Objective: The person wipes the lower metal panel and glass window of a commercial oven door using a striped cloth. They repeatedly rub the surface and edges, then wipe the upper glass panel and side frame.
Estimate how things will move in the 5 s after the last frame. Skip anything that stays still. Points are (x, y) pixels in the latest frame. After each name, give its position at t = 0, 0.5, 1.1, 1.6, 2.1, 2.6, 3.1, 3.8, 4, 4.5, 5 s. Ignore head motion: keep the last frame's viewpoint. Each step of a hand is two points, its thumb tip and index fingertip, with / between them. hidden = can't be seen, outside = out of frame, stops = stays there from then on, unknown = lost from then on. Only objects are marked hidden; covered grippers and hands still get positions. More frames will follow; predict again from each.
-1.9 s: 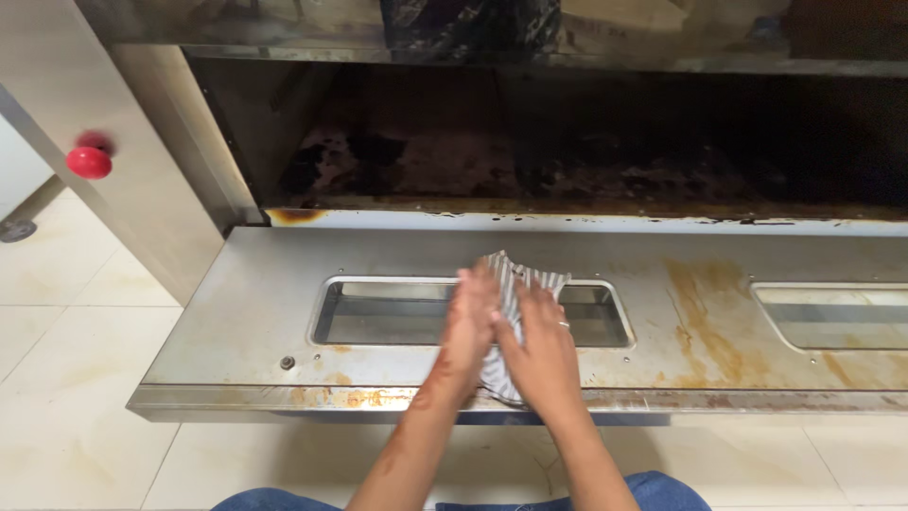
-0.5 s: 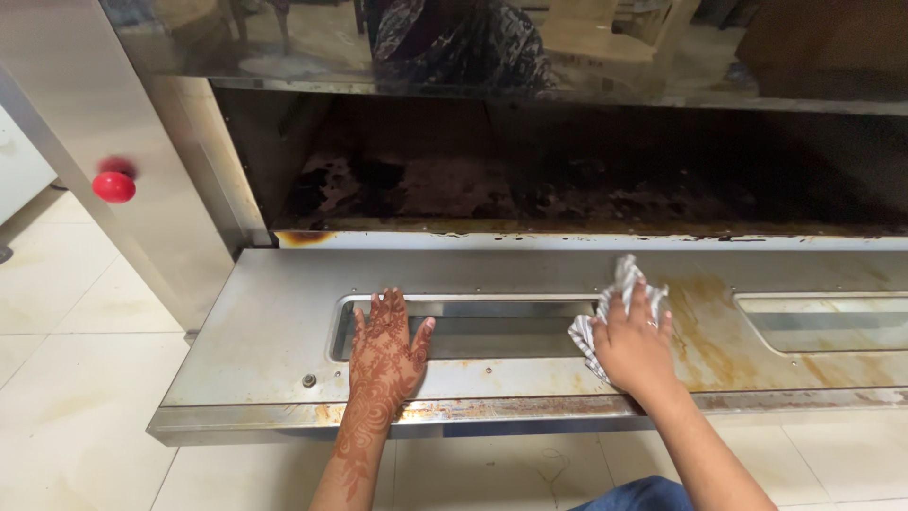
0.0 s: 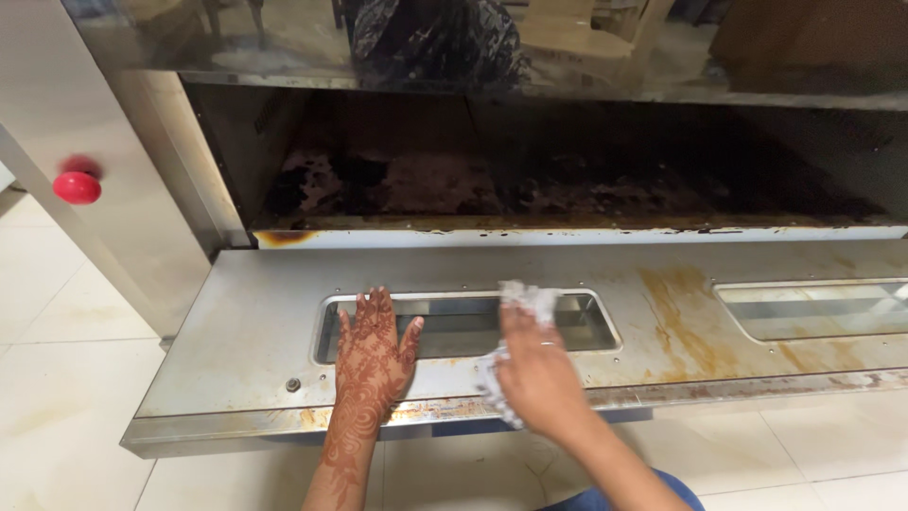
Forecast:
striped cloth: (514, 341) (420, 352) (594, 328) (523, 343) (471, 307) (605, 297) (606, 335) (420, 347) (473, 340) (505, 335) (481, 340)
left hand: (420, 321)/(380, 287) (412, 315)/(376, 288) (423, 323)/(380, 287) (428, 328)/(381, 288) (419, 323)/(381, 285) (420, 325)/(385, 286) (421, 326)/(381, 287) (410, 319)/(378, 287) (413, 318)/(376, 287) (412, 311)/(390, 279) (519, 333)/(463, 286)
right hand: (502, 361)/(513, 307) (426, 376)/(411, 338) (582, 339)/(586, 302) (519, 360)/(514, 307) (464, 315)/(456, 278) (593, 297)/(600, 266) (587, 346)/(609, 306) (426, 368)/(415, 326) (469, 353)/(464, 313) (485, 347)/(498, 305) (530, 322)/(539, 289)

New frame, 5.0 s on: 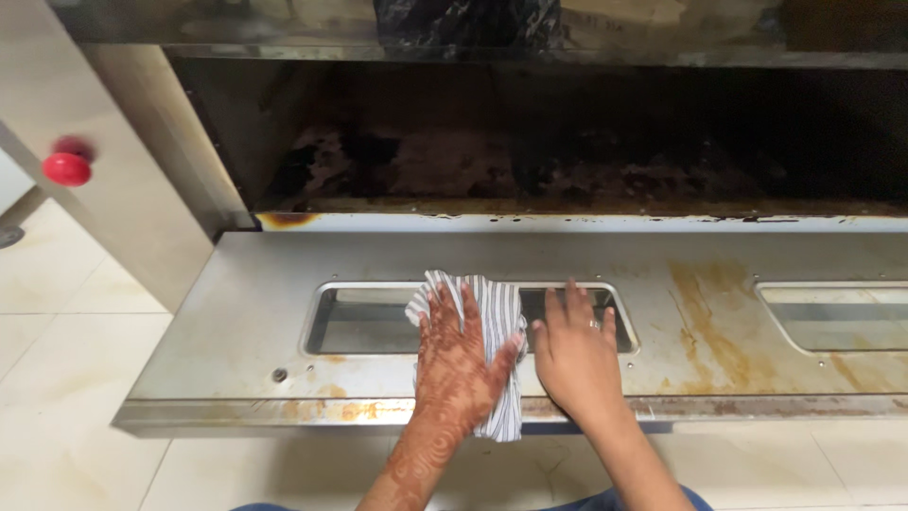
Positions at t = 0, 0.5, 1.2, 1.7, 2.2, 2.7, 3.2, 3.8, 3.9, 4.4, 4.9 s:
striped cloth: (477, 341) (476, 321) (277, 316) (418, 340) (361, 313) (224, 317) (205, 374) (425, 356) (436, 351) (348, 316) (427, 324)
left hand: (518, 336)/(461, 281) (504, 348)/(514, 301) (314, 310)/(284, 277) (444, 356)/(440, 305) (379, 316)/(376, 274) (245, 306)/(229, 274) (250, 369)/(210, 334) (473, 373)/(445, 321) (482, 364)/(455, 311) (386, 301)/(359, 266) (463, 317)/(433, 277)

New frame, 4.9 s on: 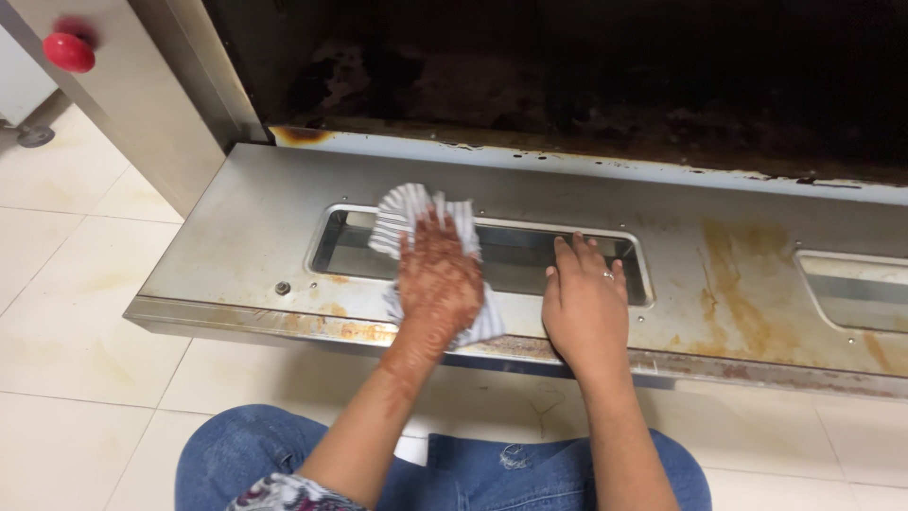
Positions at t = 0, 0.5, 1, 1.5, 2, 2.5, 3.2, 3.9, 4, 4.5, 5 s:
striped cloth: (433, 261) (570, 279) (543, 284) (445, 288) (573, 276) (749, 312) (468, 282) (583, 296) (621, 303) (647, 296) (465, 291)
left hand: (470, 257)/(444, 214) (597, 261)/(574, 211) (427, 245)/(386, 197) (415, 260)/(397, 218) (422, 259)/(398, 216) (426, 259)/(399, 216) (418, 262)/(399, 223) stops
right hand: (554, 271)/(563, 240) (613, 254)/(608, 235) (544, 284)/(539, 242) (432, 291)/(428, 247) (564, 268)/(572, 227) (730, 300)/(762, 274) (453, 285)/(482, 233) (569, 286)/(592, 248) (612, 296)/(635, 263) (606, 283)/(646, 245) (446, 296)/(460, 239)

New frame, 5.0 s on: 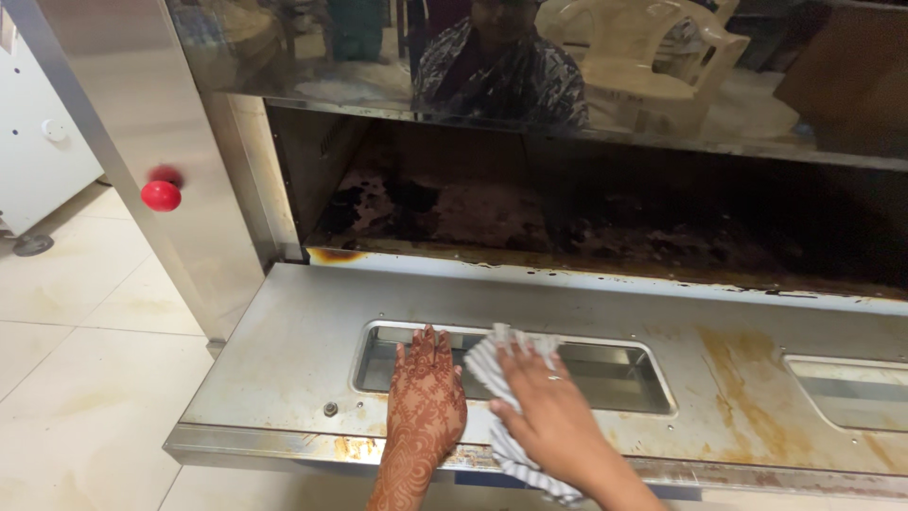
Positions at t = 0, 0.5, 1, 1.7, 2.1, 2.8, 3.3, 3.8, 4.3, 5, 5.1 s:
striped cloth: (515, 397) (585, 402) (791, 413) (752, 393) (837, 398) (844, 385) outside outside (739, 383) (497, 379) (500, 392)
left hand: (456, 369)/(440, 333) (454, 371)/(440, 336) (489, 383)/(462, 336) (707, 407)/(672, 351) (769, 407)/(728, 348) (787, 370)/(757, 327) (787, 370)/(754, 324) (789, 377)/(752, 337) (720, 433)/(698, 375) (502, 366)/(467, 323) (492, 358)/(452, 322)
right hand: (498, 402)/(505, 346) (568, 400)/(576, 349) (760, 402)/(802, 369) (736, 394)/(731, 346) (818, 388)/(833, 354) (829, 380)/(815, 337) outside outside (716, 379)/(721, 338) (476, 387)/(475, 338) (520, 365)/(521, 321)

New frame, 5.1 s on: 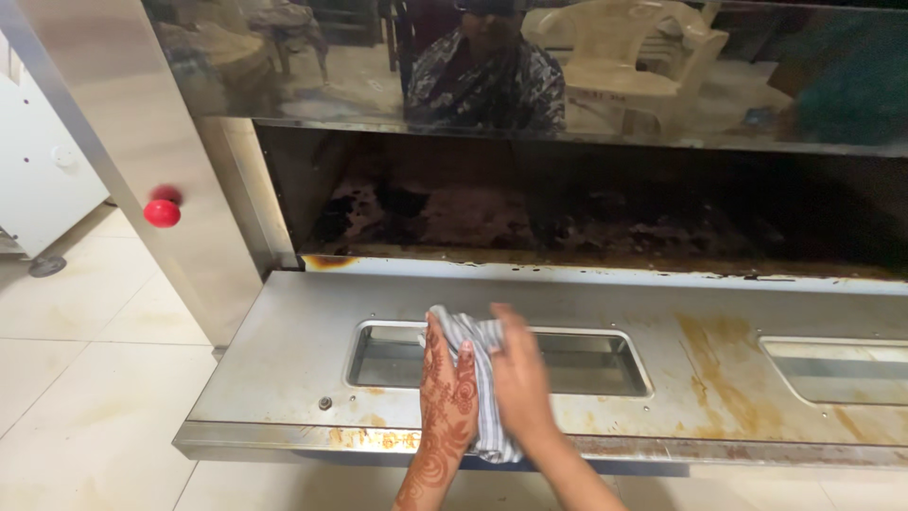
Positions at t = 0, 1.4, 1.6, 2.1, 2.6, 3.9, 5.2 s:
striped cloth: (477, 376) (249, 349) (241, 375) (240, 365) (356, 329) (261, 344) (539, 387)
left hand: (467, 345)/(430, 314) (263, 348)/(282, 310) (267, 374)/(273, 330) (273, 357)/(264, 343) (386, 320)/(381, 306) (295, 327)/(279, 308) (522, 330)/(520, 310)
right hand: (493, 350)/(493, 310) (524, 365)/(533, 337) (523, 366)/(531, 338) (520, 366)/(531, 337) (522, 367)/(533, 338) (523, 366)/(535, 336) (538, 352)/(556, 323)

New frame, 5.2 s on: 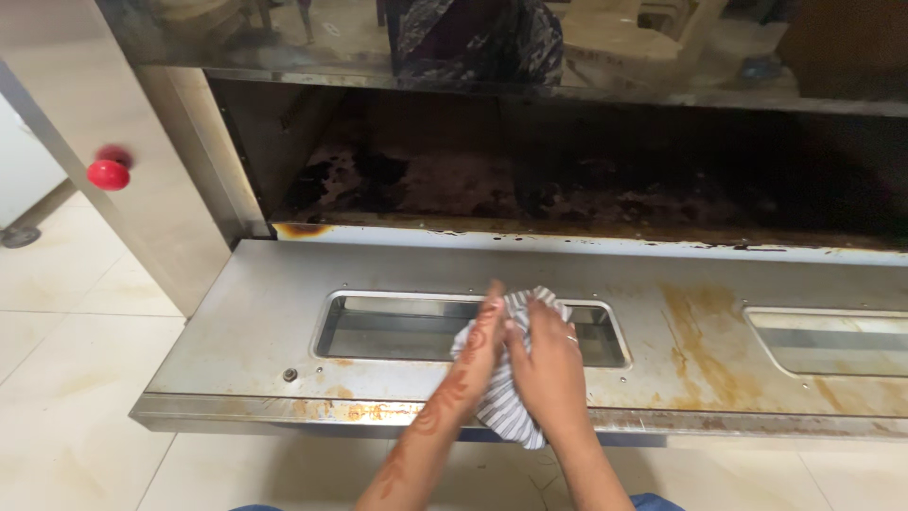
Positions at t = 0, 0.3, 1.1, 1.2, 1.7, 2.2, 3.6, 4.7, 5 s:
striped cloth: (511, 362) (481, 363) (668, 350) (687, 354) (607, 329) (661, 295) (629, 349) (489, 355) (467, 364)
left hand: (496, 304)/(497, 284) (423, 304)/(392, 269) (444, 327)/(412, 290) (444, 327)/(412, 290) (445, 331)/(413, 292) (445, 331)/(414, 294) (446, 330)/(416, 294) (438, 323)/(416, 291) (437, 322)/(412, 291)
right hand: (509, 326)/(531, 297) (461, 353)/(468, 312) (661, 334)/(673, 296) (679, 333)/(697, 294) (582, 322)/(595, 283) (643, 284)/(653, 254) (608, 338)/(633, 304) (455, 347)/(486, 312) (439, 363)/(459, 320)

